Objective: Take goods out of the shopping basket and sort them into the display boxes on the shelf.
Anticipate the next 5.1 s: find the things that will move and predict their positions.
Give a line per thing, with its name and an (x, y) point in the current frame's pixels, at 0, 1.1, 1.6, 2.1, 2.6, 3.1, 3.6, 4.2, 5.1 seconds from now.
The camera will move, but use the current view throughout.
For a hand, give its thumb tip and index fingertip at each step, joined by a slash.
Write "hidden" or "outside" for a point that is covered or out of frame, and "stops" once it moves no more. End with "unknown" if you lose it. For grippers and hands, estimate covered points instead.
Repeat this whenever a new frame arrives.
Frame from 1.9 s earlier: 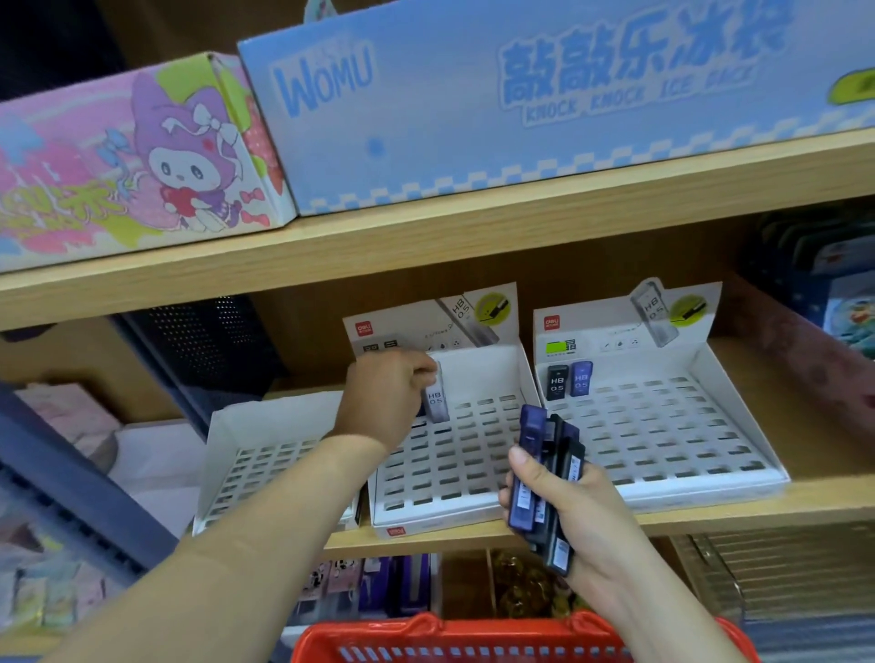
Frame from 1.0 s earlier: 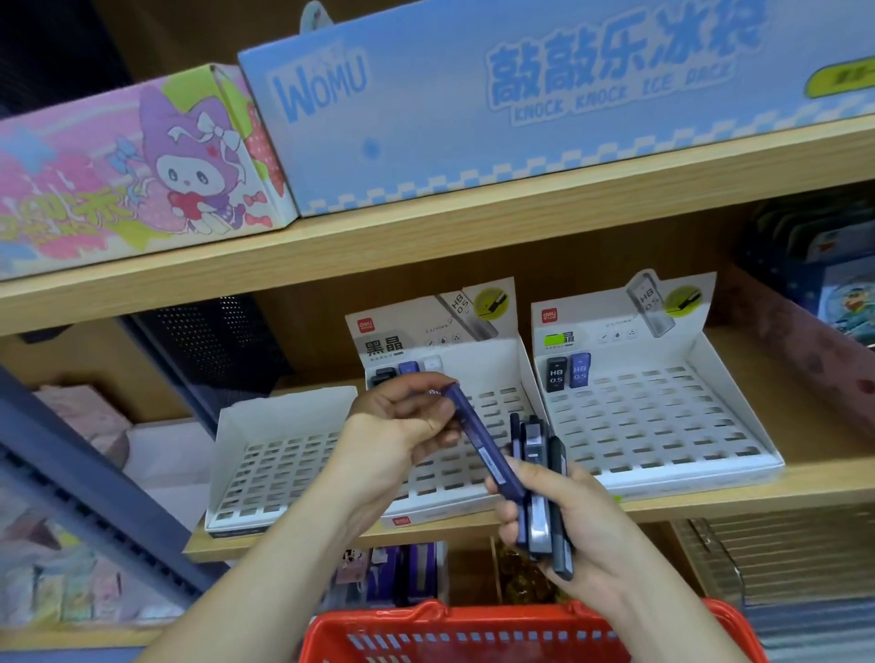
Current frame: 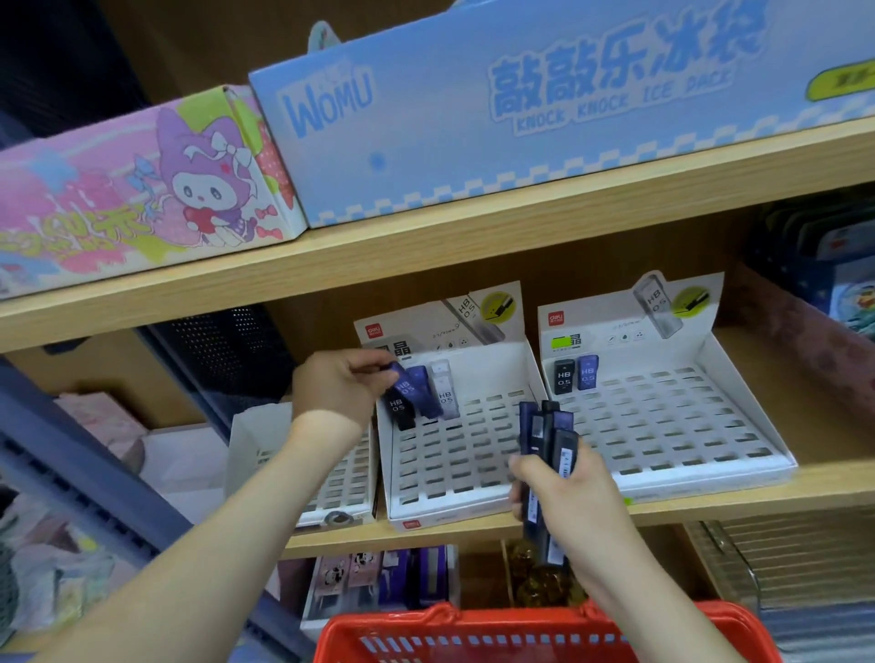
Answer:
purple pencil lead case: (526, 435) (501, 467) (482, 467) (507, 462) (523, 504) (471, 390) (469, 379) (451, 389) (423, 402)
bunch of black and purple lead cases: (550, 478) (537, 489) (548, 498) (554, 490) (545, 517) (587, 499) (593, 499) (584, 491) (575, 492)
left hand: (395, 373)/(397, 354) (475, 389)/(489, 406) (466, 425)/(466, 418) (511, 498)/(496, 480) (485, 453)/(477, 447) (439, 369)/(441, 353) (458, 353)/(463, 341) (426, 358)/(432, 342) (409, 379)/(414, 371)
right hand: (511, 456)/(514, 455) (488, 468)/(489, 454) (499, 463)/(490, 460) (508, 451)/(511, 452) (496, 471)/(461, 480) (544, 466)/(544, 458) (556, 473)/(563, 453) (541, 466)/(533, 431) (535, 468)/(529, 439)

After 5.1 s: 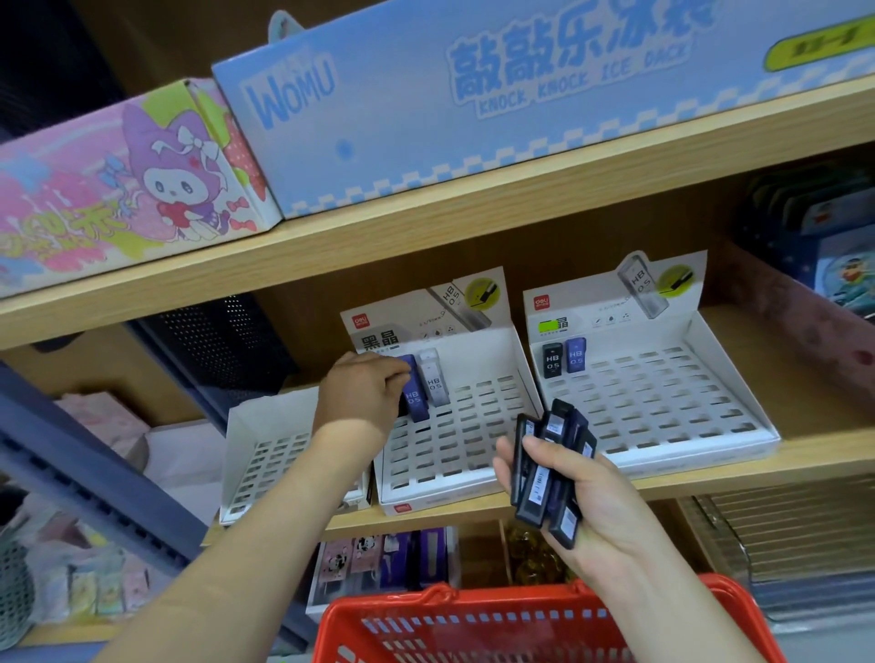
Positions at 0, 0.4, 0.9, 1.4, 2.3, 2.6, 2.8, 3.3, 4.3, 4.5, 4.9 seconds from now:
short black pencil lead case: (522, 458) (484, 472) (457, 457) (471, 434) (560, 364) stops
black pencil lead case: hidden hidden hidden hidden (663, 439) (660, 441) (656, 437) (620, 454) (377, 400) (381, 401) (390, 399)
black pencil lead case: hidden hidden hidden hidden hidden hidden (688, 410) (653, 412) (553, 446) (540, 443) (531, 440)
purple pencil lead case: hidden hidden hidden (573, 425) (711, 419) (707, 425) (699, 427) (663, 433) (574, 462) (569, 461) (565, 459)
bunch of black and purple lead cases: (558, 470) (529, 478) (537, 484) (564, 469) (689, 453) (690, 458) (689, 454) (661, 458) hidden hidden hidden
left hand: (398, 367)/(404, 359) (483, 446)/(495, 422) (475, 462)/(499, 421) (439, 421)/(435, 399) (557, 344)/(559, 330) (540, 372)/(555, 359) (542, 365)/(561, 342) (609, 393)/(614, 376) (363, 382)/(368, 369) (373, 386)/(376, 370) (380, 382)/(386, 369)
right hand: (518, 448)/(514, 421) (483, 457)/(470, 433) (486, 437)/(482, 440) (500, 445)/(513, 428) (647, 406)/(638, 397) (649, 409)/(633, 405) (645, 401)/(631, 399) (607, 412)/(589, 403) (523, 442)/(509, 429) (521, 440)/(510, 430) (523, 430)/(503, 428)

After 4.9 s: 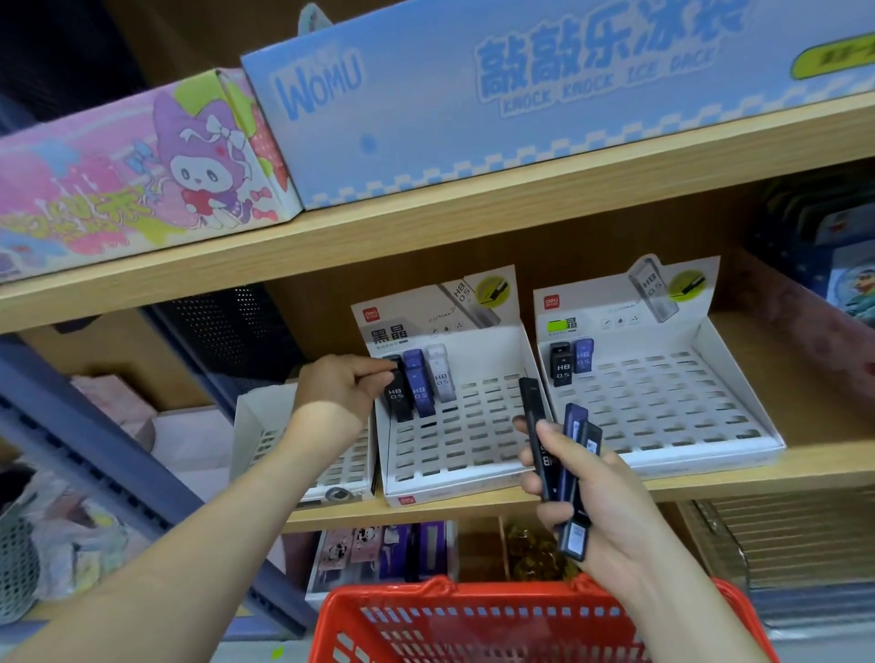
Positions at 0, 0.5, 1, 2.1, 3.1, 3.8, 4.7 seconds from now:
black pencil lead case: (539, 437) (517, 436) (486, 458) (390, 404) (396, 402) (379, 404) (379, 404)
black pencil lead case: (581, 492) (575, 497) (571, 526) (543, 523) (511, 481) (480, 452) (428, 483)
purple pencil lead case: (571, 458) (563, 455) (550, 472) (532, 474) (529, 456) (540, 463) (517, 478)
left hand: (388, 375)/(394, 363) (379, 370)/(386, 362) (449, 425)/(454, 404) (352, 376)/(355, 362) (383, 382)/(388, 371) (459, 463)/(479, 455) (417, 427)/(422, 412)
right hand: (530, 428)/(510, 425) (517, 445)/(511, 438) (516, 425)/(477, 446) (508, 450)/(496, 447) (500, 440)/(492, 452) (512, 420)/(489, 426) (488, 446)/(467, 454)

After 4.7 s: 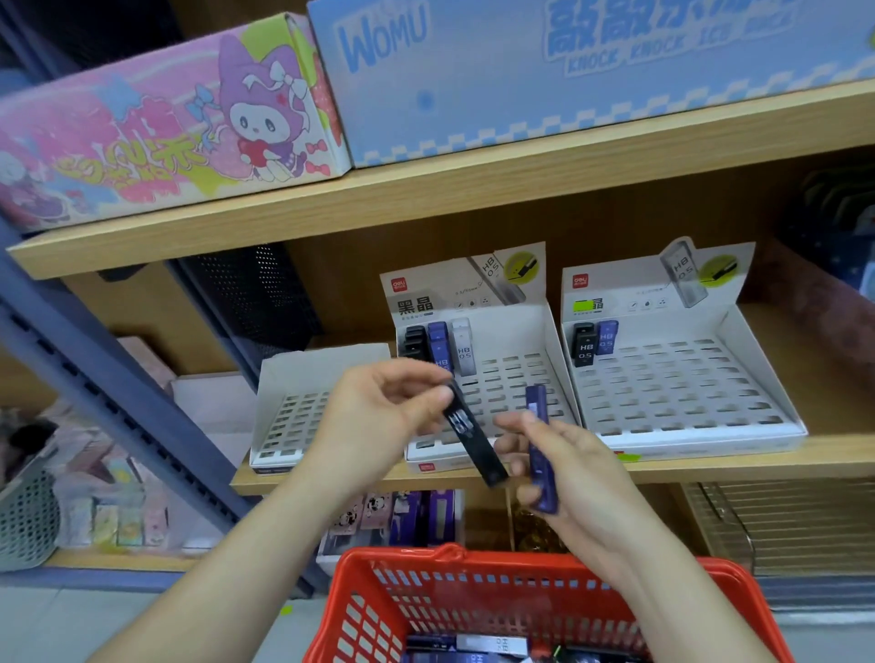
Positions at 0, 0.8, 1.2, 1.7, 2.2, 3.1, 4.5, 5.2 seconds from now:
black pencil lead case: (473, 435) (419, 383) stops
purple pencil lead case: (541, 448) (559, 427) (519, 411) (531, 406) (502, 390) (441, 361) stops
left hand: (446, 394)/(451, 379) (405, 370)/(417, 355) (422, 368)/(427, 331) (514, 427)/(506, 401) (511, 415)/(523, 394) (435, 338)/(437, 324) outside outside
right hand: (514, 416)/(492, 423) (551, 426)/(544, 406) (531, 423)/(523, 410) (544, 396)/(532, 397) (512, 403)/(503, 398) (515, 462)/(504, 420) (551, 655)/(543, 642) outside

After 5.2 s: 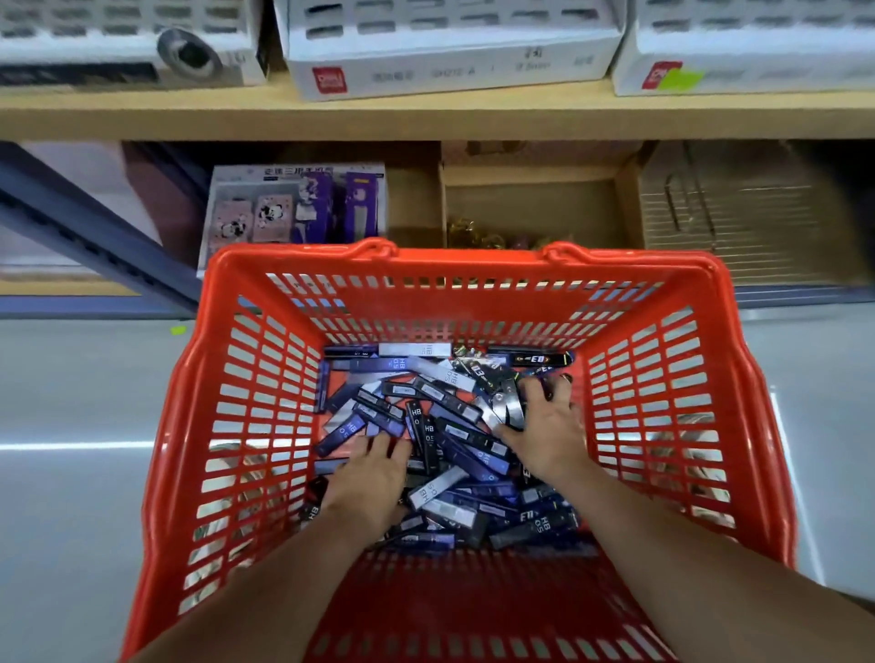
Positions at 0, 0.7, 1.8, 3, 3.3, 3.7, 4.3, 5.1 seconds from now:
short black pencil lead case: hidden hidden (249, 325) outside outside outside outside outside
black pencil lead case: hidden hidden (308, 185) (537, 101) outside outside outside outside
black lead case with yellow-green stripe: hidden hidden hidden (636, 143) outside outside (820, 14) outside
bunch of black lead cases: hidden (513, 415) (614, 338) (768, 52) outside outside outside outside
left hand: (399, 506)/(402, 436) (410, 407)/(426, 401) (344, 258)/(356, 257) unknown
right hand: (494, 423)/(522, 380) (490, 396)/(486, 386) (564, 226)/(513, 216) outside outside outside outside outside

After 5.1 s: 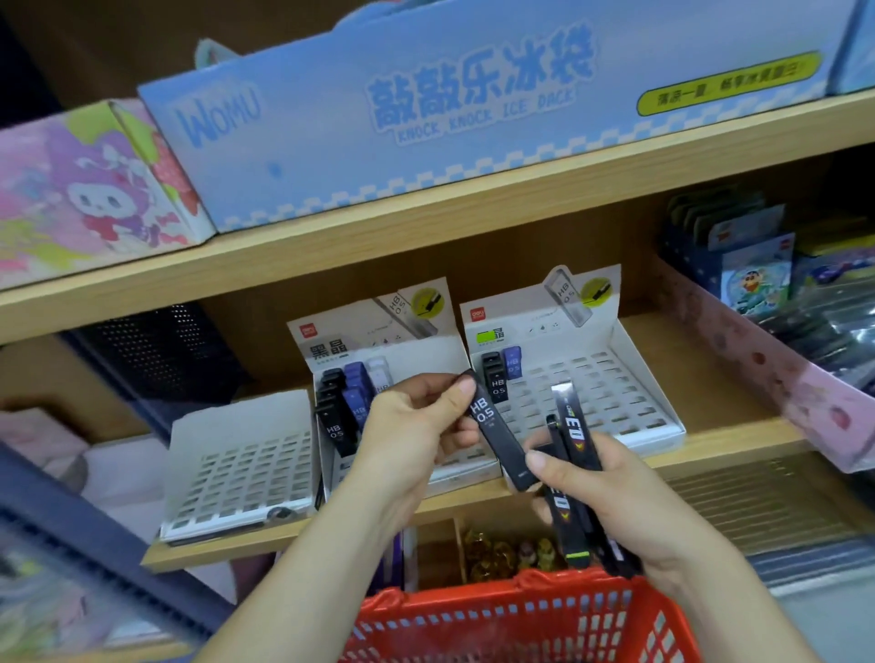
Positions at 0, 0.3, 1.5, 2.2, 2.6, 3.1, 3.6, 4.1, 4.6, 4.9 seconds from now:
black pencil lead case: (498, 431) (453, 453) (333, 435) (305, 429) stops
black lead case with yellow-green stripe: (566, 509) (521, 517) hidden (378, 611) (254, 476) (253, 553) (260, 516) (267, 426) (285, 418) (289, 420)
bunch of black lead cases: (588, 472) (545, 488) (461, 478) (394, 553) (364, 605) (311, 538) (300, 514) (339, 518) (371, 533) (356, 545)
left hand: (472, 387)/(479, 387) (425, 409)/(429, 401) (319, 420)/(333, 405) (343, 456)/(356, 455) (211, 464)/(204, 443) (241, 545)/(254, 512) (238, 465)/(241, 471) (244, 398)/(247, 394) (273, 392)/(289, 384) (283, 399)/(294, 396)
right hand: (524, 453)/(520, 457) (483, 469)/(484, 479) (425, 467)/(421, 477) (306, 571)/(313, 571) (301, 539)/(303, 529) (234, 503)/(249, 470) (233, 500)/(251, 487) (307, 461)/(307, 468) (341, 466)/(341, 474) (327, 475)/(321, 487)

